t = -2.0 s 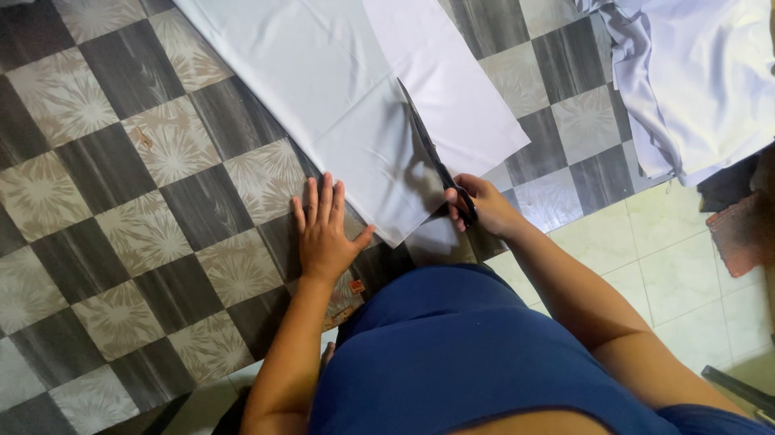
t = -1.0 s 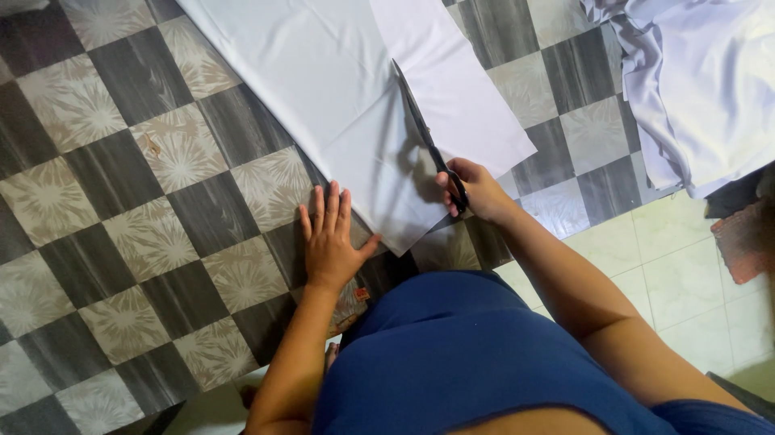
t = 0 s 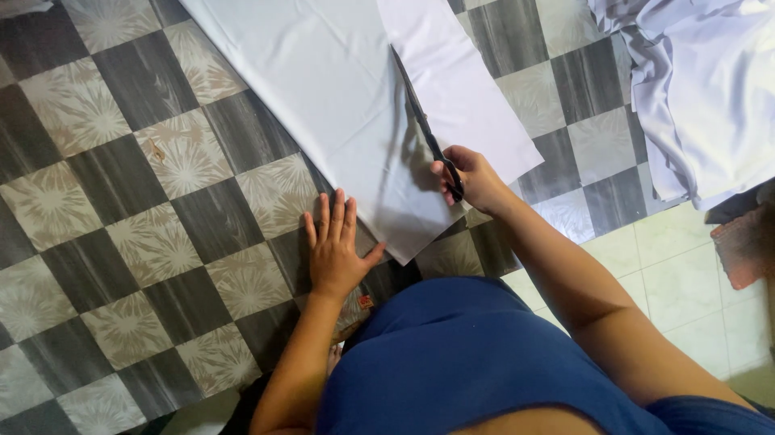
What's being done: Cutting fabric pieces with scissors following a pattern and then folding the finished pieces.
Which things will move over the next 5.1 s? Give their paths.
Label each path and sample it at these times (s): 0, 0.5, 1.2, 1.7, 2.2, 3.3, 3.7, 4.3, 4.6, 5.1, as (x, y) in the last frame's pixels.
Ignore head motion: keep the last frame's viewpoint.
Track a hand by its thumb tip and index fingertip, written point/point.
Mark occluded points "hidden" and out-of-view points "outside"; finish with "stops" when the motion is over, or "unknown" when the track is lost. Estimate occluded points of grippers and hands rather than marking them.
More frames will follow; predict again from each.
black tailor's scissors: (430, 138) (415, 110) (407, 94) (400, 87) (394, 64) (391, 44) (486, 47) (618, 150) (600, 241) (605, 266)
white fabric offcut strip: (461, 91) (461, 91) (461, 91) (461, 91) (461, 91) (461, 91) (461, 91) (502, 111) (513, 111) (526, 103)
left hand: (384, 247)/(353, 200) (383, 246)/(352, 200) (382, 245)/(352, 198) (381, 244)/(351, 197) (381, 243)/(351, 197) (383, 242)/(352, 195) (378, 245)/(353, 199) (417, 195)/(408, 150) (509, 191)/(538, 167) (595, 150)/(620, 115)
right hand: (429, 165)/(436, 170) (417, 134)/(422, 149) (407, 117)/(412, 134) (395, 111)/(405, 126) (394, 81)/(398, 102) (383, 58)/(395, 81) (470, 99)/(489, 93) (596, 186)/(621, 178) (609, 282)/(600, 269) (602, 298)/(595, 294)

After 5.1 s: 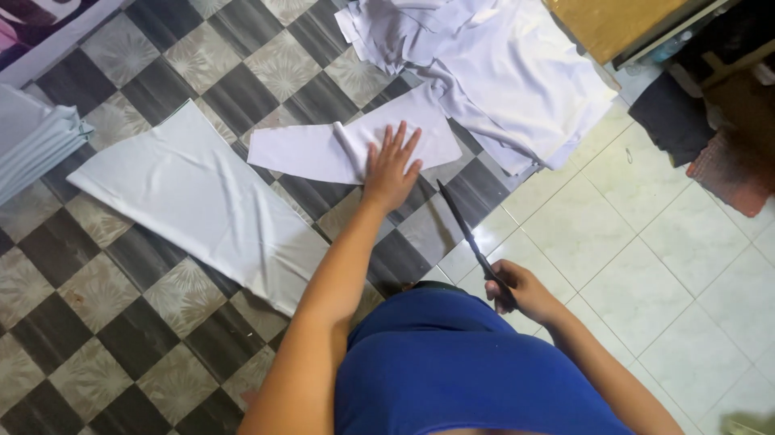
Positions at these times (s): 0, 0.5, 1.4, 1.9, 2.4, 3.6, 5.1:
black tailor's scissors: (478, 254) (453, 239) (449, 241) (434, 238) (429, 238) (397, 192) (411, 251)
white fabric offcut strip: (363, 149) (361, 150) (362, 149) (339, 155) (339, 156) (331, 156) (342, 159)
left hand: (420, 163)/(421, 130) (310, 196)/(301, 172) (256, 177)/(244, 172) (329, 180)/(328, 180) (375, 176)/(372, 176) (376, 178)/(374, 178) (323, 195)/(322, 194)
right hand: (483, 284)/(485, 283) (458, 257)/(459, 264) (456, 259)/(457, 269) (442, 256)/(445, 267) (434, 252)/(436, 262) (396, 205)/(403, 218) (421, 266)/(428, 277)

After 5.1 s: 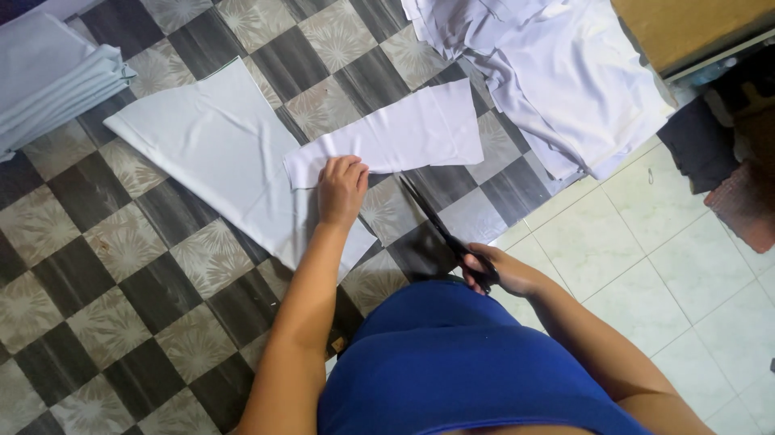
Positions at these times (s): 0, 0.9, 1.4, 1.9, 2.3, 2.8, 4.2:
black tailor's scissors: (451, 239) (424, 214) (409, 191) (407, 163) (431, 227) (399, 224) (493, 182)
white fabric offcut strip: (390, 137) (387, 137) (384, 137) (383, 136) (395, 131) (397, 133) (445, 117)
left hand: (364, 171)/(364, 170) (364, 171)/(363, 171) (363, 171)/(362, 171) (363, 171)/(361, 171) (341, 180)/(339, 170) (340, 185)/(340, 185) (462, 131)/(439, 94)
right hand: (461, 256)/(463, 267) (426, 232)/(431, 241) (407, 211)/(417, 217) (403, 181)/(415, 191) (437, 245)/(444, 252) (401, 239)/(409, 247) (495, 207)/(493, 212)

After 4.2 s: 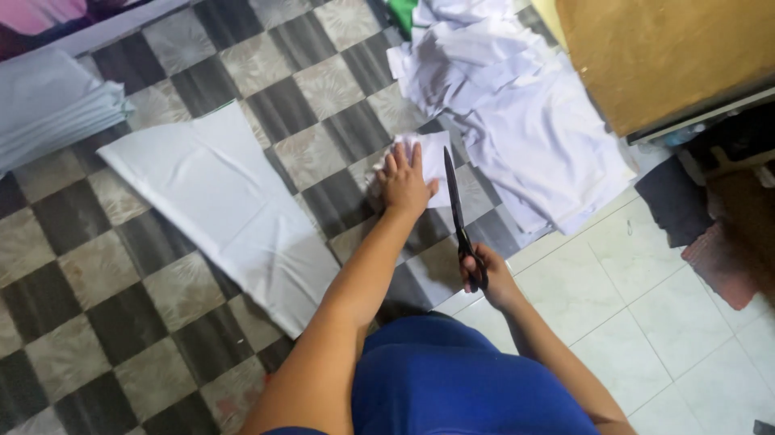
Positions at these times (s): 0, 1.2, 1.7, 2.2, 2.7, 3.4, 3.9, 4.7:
black tailor's scissors: (461, 232) (456, 228) (445, 230) (441, 232) (446, 235) (424, 237) (394, 261) (371, 269)
pale grey-blue fabric panel: (224, 205) (224, 205) (246, 224) (246, 216) (236, 218) (247, 193) (227, 197) (242, 191)
left hand: (436, 181)/(416, 146) (325, 300)/(312, 283) (278, 330)/(289, 319) (284, 289)/(285, 285) (289, 302)/(291, 297) (177, 191)/(178, 188) (207, 217)/(171, 197) (185, 181)/(199, 179)
right hand: (462, 256)/(462, 260) (463, 264)/(470, 251) (455, 262)/(463, 247) (448, 265)/(462, 248) (450, 268)/(462, 250) (426, 266)/(442, 253) (393, 293)/(415, 283) (370, 300)/(393, 290)

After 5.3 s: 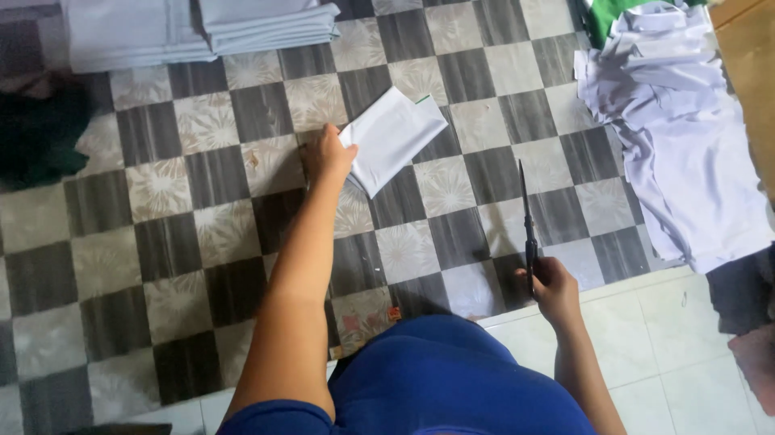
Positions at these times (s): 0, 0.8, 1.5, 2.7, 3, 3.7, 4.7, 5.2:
black tailor's scissors: (529, 237) (533, 215) stops
pale grey-blue fabric panel: (390, 139) (374, 149) (329, 199) (131, 21) (137, 24) stops
left hand: (357, 147)/(338, 136) (336, 181)/(317, 181) (297, 208)/(292, 184) (80, 68)/(63, 42) (98, 55)/(108, 47) (99, 49)/(106, 47) (255, 143)/(258, 110) (383, 244)/(378, 213)
right hand: (513, 269)/(531, 266) (529, 254)/(548, 245) (356, 226)/(339, 238) (225, 95)/(217, 74) (340, 174)/(337, 159) (421, 219)/(418, 207) (435, 207)/(435, 196) (575, 62)/(570, 60)

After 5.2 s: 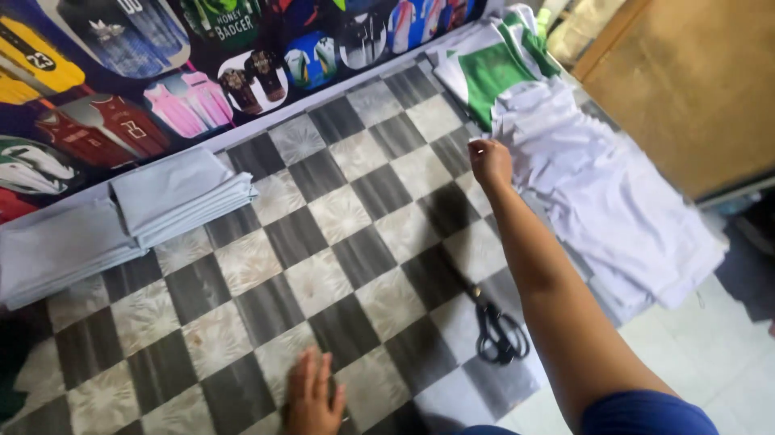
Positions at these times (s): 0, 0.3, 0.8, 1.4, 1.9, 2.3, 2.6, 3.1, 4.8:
green and white jersey fabric: (496, 66) (496, 66) (498, 63) (370, 270) outside (303, 432) (308, 419) (319, 398) hidden
left hand: (345, 385)/(329, 355) (342, 378)/(325, 352) (346, 386)/(328, 356) (381, 319)/(343, 300) outside outside outside outside unknown
right hand: (473, 147)/(468, 146) (483, 110)/(483, 116) (504, 60)/(507, 59) (378, 249)/(371, 242) (431, 319)/(410, 297) (482, 265)/(485, 236) (432, 222)/(432, 212) (589, 110)/(600, 105) unknown

